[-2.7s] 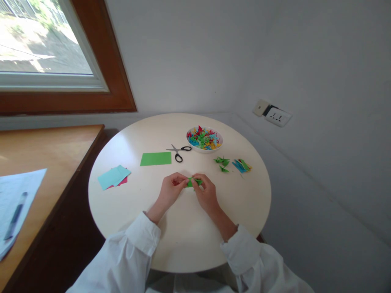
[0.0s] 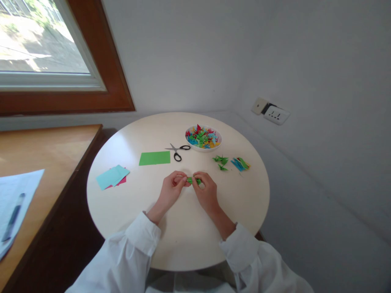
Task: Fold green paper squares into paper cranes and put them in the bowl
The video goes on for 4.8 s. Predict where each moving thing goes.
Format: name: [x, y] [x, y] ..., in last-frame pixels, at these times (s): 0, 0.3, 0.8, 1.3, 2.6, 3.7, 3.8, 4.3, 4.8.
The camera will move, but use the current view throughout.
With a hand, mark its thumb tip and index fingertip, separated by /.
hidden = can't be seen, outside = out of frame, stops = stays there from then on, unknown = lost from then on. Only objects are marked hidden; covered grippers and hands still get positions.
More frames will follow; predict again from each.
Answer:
green folded paper crane: [192, 181] [193, 181] [192, 180] [192, 180] [186, 180] [182, 181] stops

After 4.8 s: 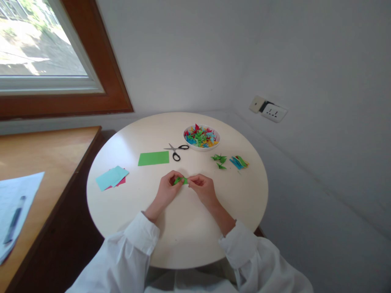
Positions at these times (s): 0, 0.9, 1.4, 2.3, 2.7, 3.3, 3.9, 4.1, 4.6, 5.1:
green folded paper crane: [181, 181] [181, 181] [181, 181] [181, 181] [180, 181] [183, 180] [186, 177] [185, 176] stops
right hand: [187, 181]/[188, 182] [187, 182]/[188, 183] [187, 181]/[189, 183] [187, 181]/[188, 178] [186, 182]/[187, 177] [188, 180]/[189, 175] [190, 177]/[193, 174] [190, 178]/[190, 175] [187, 183]/[186, 173] [192, 179]/[189, 178]

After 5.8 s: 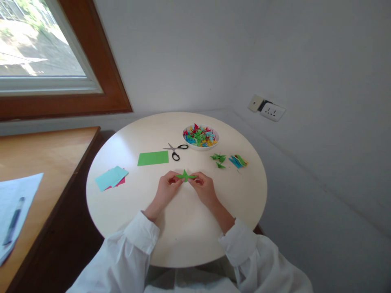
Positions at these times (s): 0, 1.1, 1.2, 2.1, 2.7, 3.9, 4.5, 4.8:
right hand: [188, 179]/[188, 178] [190, 176]/[194, 175] [190, 177]/[195, 176] [184, 183]/[187, 184] [188, 177]/[187, 182] [191, 176]/[191, 177] [187, 181]/[194, 167] [190, 178]/[192, 170]

